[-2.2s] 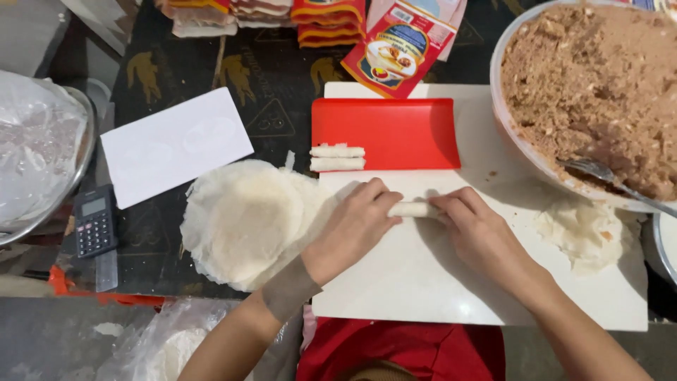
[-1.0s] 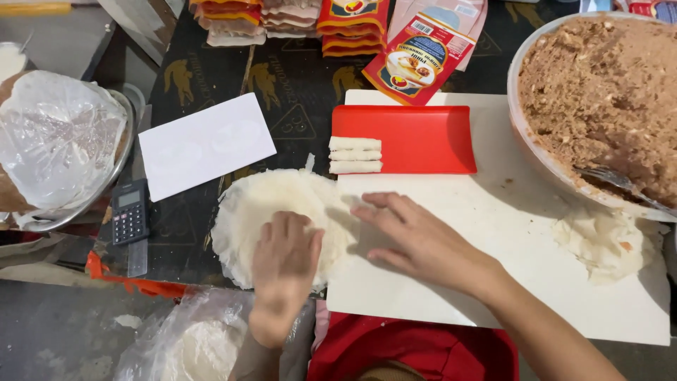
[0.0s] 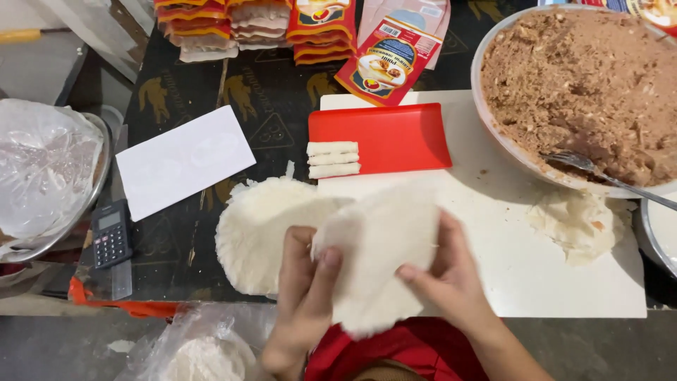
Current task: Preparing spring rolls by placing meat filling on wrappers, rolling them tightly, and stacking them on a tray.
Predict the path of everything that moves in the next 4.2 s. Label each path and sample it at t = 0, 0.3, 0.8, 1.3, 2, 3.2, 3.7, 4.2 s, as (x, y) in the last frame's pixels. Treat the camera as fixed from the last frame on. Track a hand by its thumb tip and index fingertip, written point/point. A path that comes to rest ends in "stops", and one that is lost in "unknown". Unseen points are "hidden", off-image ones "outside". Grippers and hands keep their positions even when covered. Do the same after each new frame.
spring roll wrapper / spring roll: (379, 254) (411, 232) (416, 237) (411, 245) (497, 227) (416, 244) (426, 254) (402, 259)
left hand: (329, 246)/(325, 248) (363, 230)/(360, 233) (402, 271)/(378, 239) (373, 260)/(372, 253) (272, 223)/(251, 211) (445, 316)/(445, 321) (443, 317)/(473, 318) (407, 290)/(431, 279)
right hand: (405, 271)/(432, 205) (400, 301)/(419, 241) (404, 275)/(409, 284) (434, 247)/(438, 239) (527, 214)/(528, 225) unknown

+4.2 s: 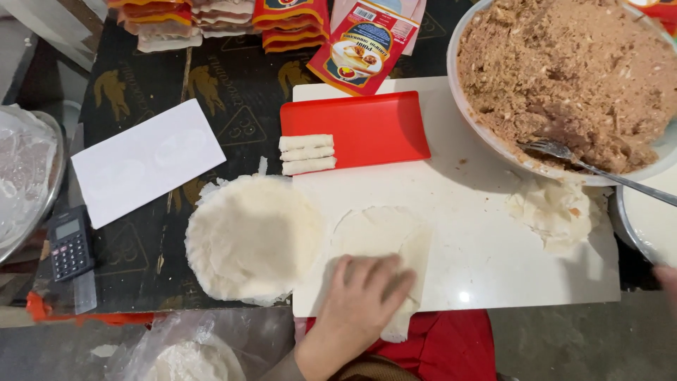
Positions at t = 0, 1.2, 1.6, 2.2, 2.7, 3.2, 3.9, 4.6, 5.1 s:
spring roll wrapper / spring roll: (383, 259) (399, 275) (392, 274) (399, 275) (403, 277) stops
metal fork: (586, 166) (586, 166) (586, 166) (586, 166) (623, 156) (587, 171) (447, 302) (447, 295) (436, 289)
left hand: (388, 291)/(412, 279) (411, 311)/(410, 316) (406, 309)/(406, 316) (404, 308)/(418, 313) (398, 295)/(404, 303) (380, 289)/(396, 305) (410, 293)/(415, 298) (401, 314)/(402, 318) (403, 315)/(393, 324)
right hand: (635, 264)/(623, 260) (422, 264)/(398, 214) (399, 284)/(369, 240) (414, 278)/(401, 229) outside/(665, 217) (637, 206)/(611, 176) (515, 332)/(456, 295) (528, 332)/(475, 294) (510, 317)/(444, 281)

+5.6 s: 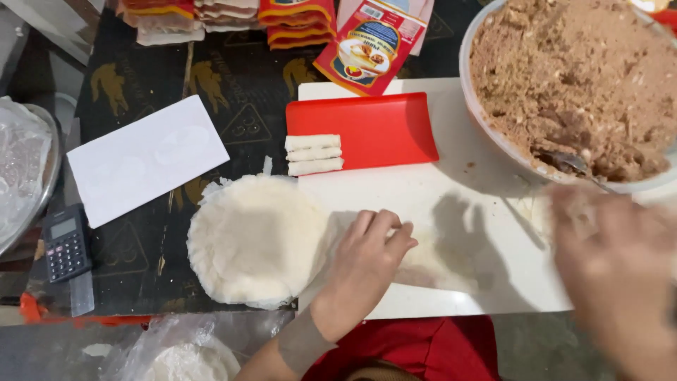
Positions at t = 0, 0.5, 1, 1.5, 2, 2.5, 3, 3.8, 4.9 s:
spring roll wrapper / spring roll: (423, 259) (410, 265) (420, 262) (413, 261) (406, 253) (407, 250) (412, 248) (416, 215) (302, 123)
left hand: (411, 235)/(404, 230) (404, 294)/(394, 292) (386, 297)/(392, 290) (424, 304)/(419, 294) (404, 295)/(411, 268) (404, 264)/(387, 265) (386, 250)/(390, 251) (411, 234)/(408, 198) (304, 134)/(306, 115)
right hand: (595, 210)/(565, 187) (439, 304)/(421, 286) (400, 297)/(397, 287) (441, 313)/(432, 288) (419, 302)/(411, 282) (424, 289)/(422, 245) (438, 272)/(430, 255) (427, 234)/(423, 207) unknown

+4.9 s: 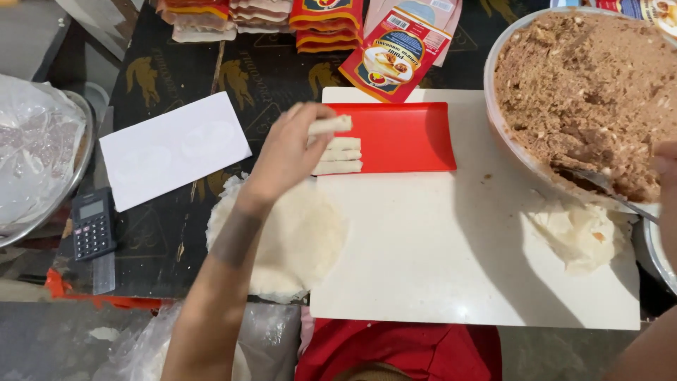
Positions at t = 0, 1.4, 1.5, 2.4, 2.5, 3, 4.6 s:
spring roll wrapper / spring roll: (329, 126) (340, 135) stops
stack of round wrappers: (279, 237) (270, 235) (280, 246) (290, 260) (286, 250) stops
thin round wrapper: hidden hidden hidden (421, 274) (420, 277) (442, 262) (431, 286)
left hand: (330, 137)/(333, 119) (374, 356)/(390, 325) outside/(390, 315) (247, 244)/(247, 229) (236, 236)/(205, 217) (402, 257)/(364, 276) (420, 306)/(430, 318)

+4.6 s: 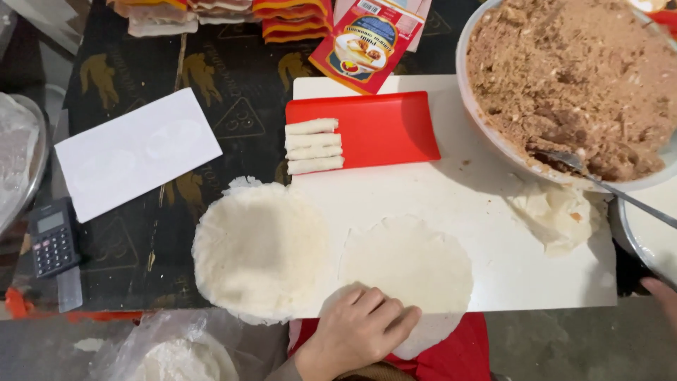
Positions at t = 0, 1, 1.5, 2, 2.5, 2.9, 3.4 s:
metal fork: (592, 178) (592, 178) (592, 178) (554, 156) (550, 155) (484, 254) (439, 307)
portion of meat filling: hidden hidden hidden hidden hidden (440, 254) (400, 297)
left hand: (398, 299)/(409, 310) (406, 309)/(405, 315) (406, 306)/(405, 314) (398, 301)/(405, 314) (404, 298)/(405, 310) (403, 306)/(419, 306) (386, 309)/(384, 287)
right hand: (619, 293)/(608, 277) (407, 268)/(385, 221) (544, 226)/(560, 195) (607, 190)/(585, 159) (595, 184)/(573, 163) (541, 284)/(502, 252) (518, 341)/(466, 302)

